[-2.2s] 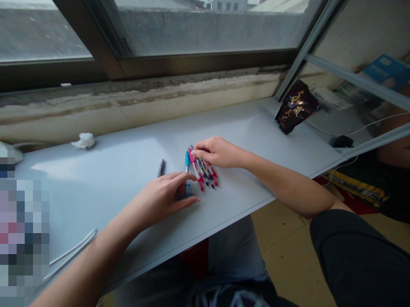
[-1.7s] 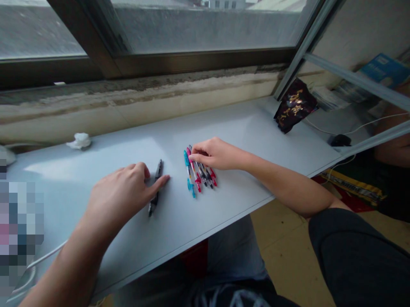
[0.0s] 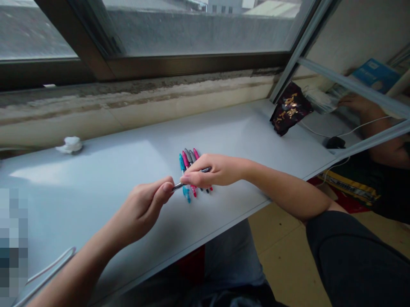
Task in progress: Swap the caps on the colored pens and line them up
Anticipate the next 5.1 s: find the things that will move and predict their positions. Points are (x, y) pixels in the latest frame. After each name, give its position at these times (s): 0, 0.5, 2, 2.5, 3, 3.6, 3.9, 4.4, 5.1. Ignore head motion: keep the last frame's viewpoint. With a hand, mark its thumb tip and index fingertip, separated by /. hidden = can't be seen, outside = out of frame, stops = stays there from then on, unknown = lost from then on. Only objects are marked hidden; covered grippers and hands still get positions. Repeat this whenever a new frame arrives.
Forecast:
gray-grip black pen: (181, 184) (181, 173) (174, 168) (174, 168) (179, 168) (179, 170) (180, 169) (177, 169) (174, 172)
left hand: (173, 185)/(164, 205) (177, 184)/(171, 182) (169, 178)/(168, 178) (170, 179)/(174, 179) (174, 184)/(178, 187) (175, 186)/(178, 187) (175, 185)/(178, 187) (172, 182)/(176, 183) (175, 181)/(174, 183)
right hand: (174, 190)/(206, 184) (172, 161)/(205, 176) (180, 156)/(191, 162) (184, 160)/(182, 153) (186, 137)/(190, 132) (182, 140)/(189, 135) (184, 134)/(193, 132) (181, 146)/(185, 144) (180, 164)/(180, 151)

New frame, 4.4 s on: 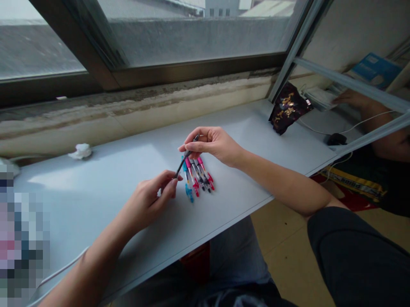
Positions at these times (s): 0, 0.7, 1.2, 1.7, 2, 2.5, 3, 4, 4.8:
gray-grip black pen: (179, 170) (177, 172) (177, 174) (178, 174) (176, 172) (176, 173) (187, 184) (178, 176) (177, 172)
left hand: (176, 182)/(179, 184) (178, 181)/(178, 184) (178, 181)/(179, 183) (177, 180)/(179, 178) (174, 179)/(175, 174) (176, 180)/(178, 175) (195, 215)/(201, 198) (189, 200)/(188, 191) (188, 197)/(187, 189)
right hand: (182, 148)/(186, 146) (182, 165)/(182, 153) (182, 159)/(199, 166) (186, 160)/(207, 167) (180, 154)/(199, 165) (178, 159)/(205, 165) (177, 167)/(196, 170) (181, 164)/(194, 170) (187, 164)/(193, 167)

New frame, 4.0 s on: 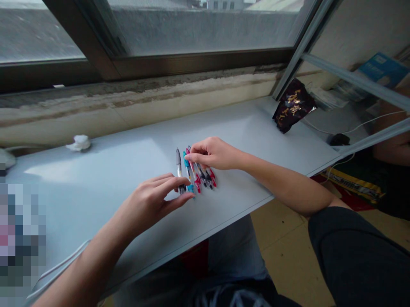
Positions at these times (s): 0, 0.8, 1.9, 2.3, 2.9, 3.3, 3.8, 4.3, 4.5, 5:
gray-grip black pen: (179, 171) (179, 167) (178, 166) (178, 166) (177, 171) (181, 175) (175, 173) (167, 174) stops
turquoise pen: (189, 174) (189, 174) (189, 174) (189, 174) (189, 174) (189, 174) (179, 173) (171, 172) stops
pink pen: (194, 171) (194, 171) (194, 171) (194, 171) (194, 171) (194, 171) (183, 172) (176, 171) stops
gray-grip black pen: (200, 171) (200, 171) (200, 171) (200, 171) (200, 171) (200, 171) (187, 170) (181, 171) stops
gray-grip black pen: (204, 171) (204, 171) (204, 171) (204, 171) (204, 171) (204, 171) (191, 172) (186, 175) (187, 177) (187, 179)
pinkish-red pen: (210, 172) (210, 172) (210, 172) (210, 172) (210, 172) (210, 172) (197, 172) (192, 178) (193, 178) (196, 174)
right hand: (183, 159)/(196, 166) (189, 160)/(195, 162) (201, 159)/(210, 162) (199, 161)/(208, 162) (198, 162)/(206, 161) (197, 162)/(206, 160) (192, 170)/(197, 167) (190, 181)/(189, 175) (190, 181)/(190, 180) (190, 180)/(192, 180)

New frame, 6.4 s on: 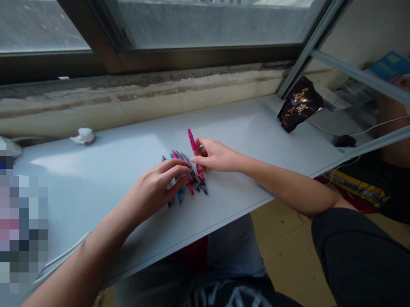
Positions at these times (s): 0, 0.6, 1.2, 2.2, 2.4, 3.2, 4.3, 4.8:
gray-grip black pen: (166, 179) (167, 181) (164, 184) (164, 191) stops
pink pen: (183, 173) (177, 175) (174, 175) stops
gray-grip black pen: (188, 171) (182, 173) stops
gray-grip black pen: (195, 174) (187, 175) stops
pinkish-red pen: (197, 156) (198, 158) (199, 159) (190, 161) (191, 164) (186, 162) (183, 154) (190, 168)
left hand: (184, 178)/(190, 176) (188, 182)/(192, 179) (189, 182)/(189, 174) (181, 172)/(182, 168) (178, 172)/(175, 186) (171, 165)/(166, 186) (170, 164)/(171, 177) (182, 183)/(184, 183)
right hand: (191, 161)/(197, 155) (186, 160)/(196, 160) (181, 157)/(196, 164) (179, 145)/(212, 163) (179, 148)/(214, 164) (187, 160)/(199, 163) (193, 155)/(192, 149) (201, 160)/(204, 158)

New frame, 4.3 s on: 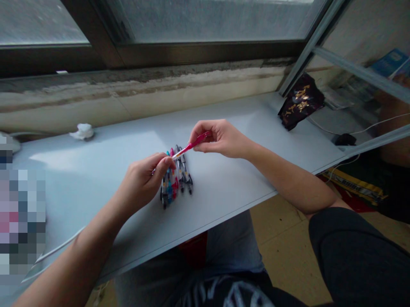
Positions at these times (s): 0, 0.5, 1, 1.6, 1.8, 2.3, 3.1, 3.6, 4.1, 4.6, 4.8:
pinkish-red pen: (183, 151) (189, 165) (188, 162) (187, 165) (185, 166) (183, 168) (178, 161) (179, 159) (195, 163) stops
left hand: (170, 161)/(171, 174) (182, 179)/(184, 180) (179, 182)/(185, 177) (179, 183)/(188, 180) (182, 180)/(188, 177) (183, 175)/(186, 170) (179, 167)/(182, 161) (174, 164)/(180, 158) (197, 192)/(200, 190) (201, 193)/(199, 193) (200, 190)/(198, 193)
right hand: (193, 152)/(192, 145) (201, 157)/(204, 155) (191, 152)/(195, 145) (190, 159)/(192, 152) (190, 164)/(191, 155) (184, 158)/(208, 167) (188, 154)/(200, 157) (183, 148)/(211, 164) (185, 144)/(199, 153) (186, 147)/(198, 156) (185, 148)/(198, 155)

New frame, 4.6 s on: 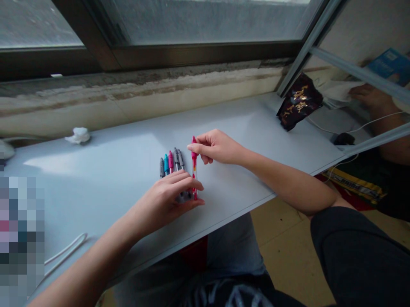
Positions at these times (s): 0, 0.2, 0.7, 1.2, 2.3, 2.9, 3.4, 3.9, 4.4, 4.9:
gray-grip black pen: (182, 164) (182, 164) (182, 164) (182, 164) (182, 164) (182, 164) (184, 170) (194, 165) (193, 164) (181, 156)
pinkish-red pen: (195, 168) (194, 167) (194, 167) (194, 167) (197, 165) (212, 166) (211, 171) stops
left hand: (201, 196)/(199, 196) (199, 193)/(198, 196) (201, 193)/(198, 196) (201, 192)/(198, 196) (200, 191)/(200, 194) (195, 179)/(182, 182) (188, 179)/(177, 188) (191, 178)/(181, 182) (183, 174)/(188, 179) (170, 166)/(177, 174)
right hand: (184, 150)/(197, 158) (184, 150)/(197, 158) (185, 152)/(197, 159) (187, 153)/(198, 159) (189, 151)/(199, 158) (204, 152)/(215, 157) (193, 157)/(208, 161) (174, 146)/(206, 162) (181, 152)/(212, 164) (187, 152)/(198, 149)

